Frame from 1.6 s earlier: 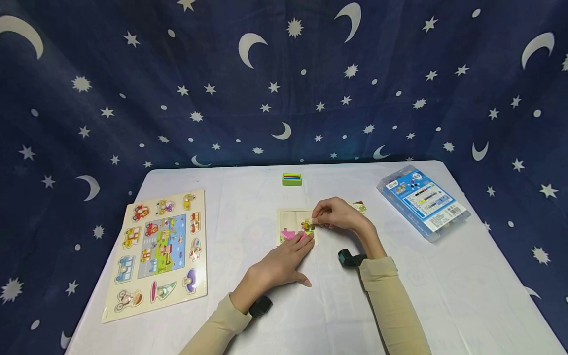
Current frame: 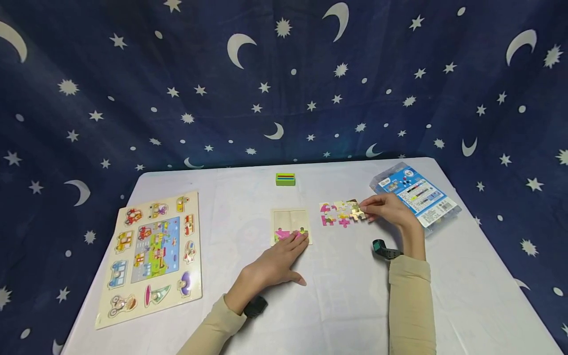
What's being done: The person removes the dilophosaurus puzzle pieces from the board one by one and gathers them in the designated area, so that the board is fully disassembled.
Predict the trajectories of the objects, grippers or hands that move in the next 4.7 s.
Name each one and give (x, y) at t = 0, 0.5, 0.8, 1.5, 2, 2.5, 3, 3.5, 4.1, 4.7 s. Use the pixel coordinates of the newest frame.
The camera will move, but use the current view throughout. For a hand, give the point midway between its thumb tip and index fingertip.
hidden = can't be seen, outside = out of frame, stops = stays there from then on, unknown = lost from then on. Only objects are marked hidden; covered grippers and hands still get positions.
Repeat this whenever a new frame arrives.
green and pink corner jigsaw piece: (304, 234) (304, 234) (304, 234) (304, 234) (304, 234) (304, 234) (304, 234) (302, 236) (302, 235) (316, 236)
right hand: (364, 208) (365, 212) (365, 212) (347, 210) (318, 218) (305, 225) (304, 229) (305, 231) (303, 233) (318, 230)

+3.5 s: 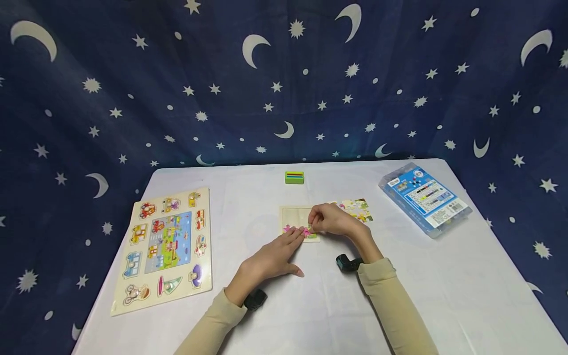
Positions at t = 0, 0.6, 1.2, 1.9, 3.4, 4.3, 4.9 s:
green and pink corner jigsaw piece: (311, 234) (311, 232) (324, 234) (363, 232) hidden (373, 232) (373, 232)
right hand: (314, 228) (312, 230) (326, 228) (366, 225) (354, 224) (311, 229) (304, 234)

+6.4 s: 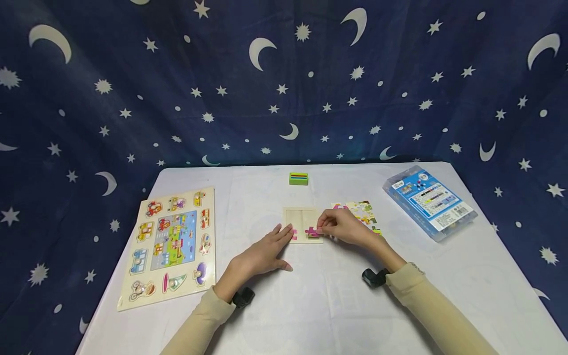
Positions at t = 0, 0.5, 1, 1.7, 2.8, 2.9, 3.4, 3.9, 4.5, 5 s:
pink edge jigsaw piece: (313, 233) (336, 234) (355, 233) (358, 233) hidden hidden (362, 234) stops
right hand: (321, 231) (345, 233) (364, 231) (366, 229) (320, 229) (315, 230) (296, 230) stops

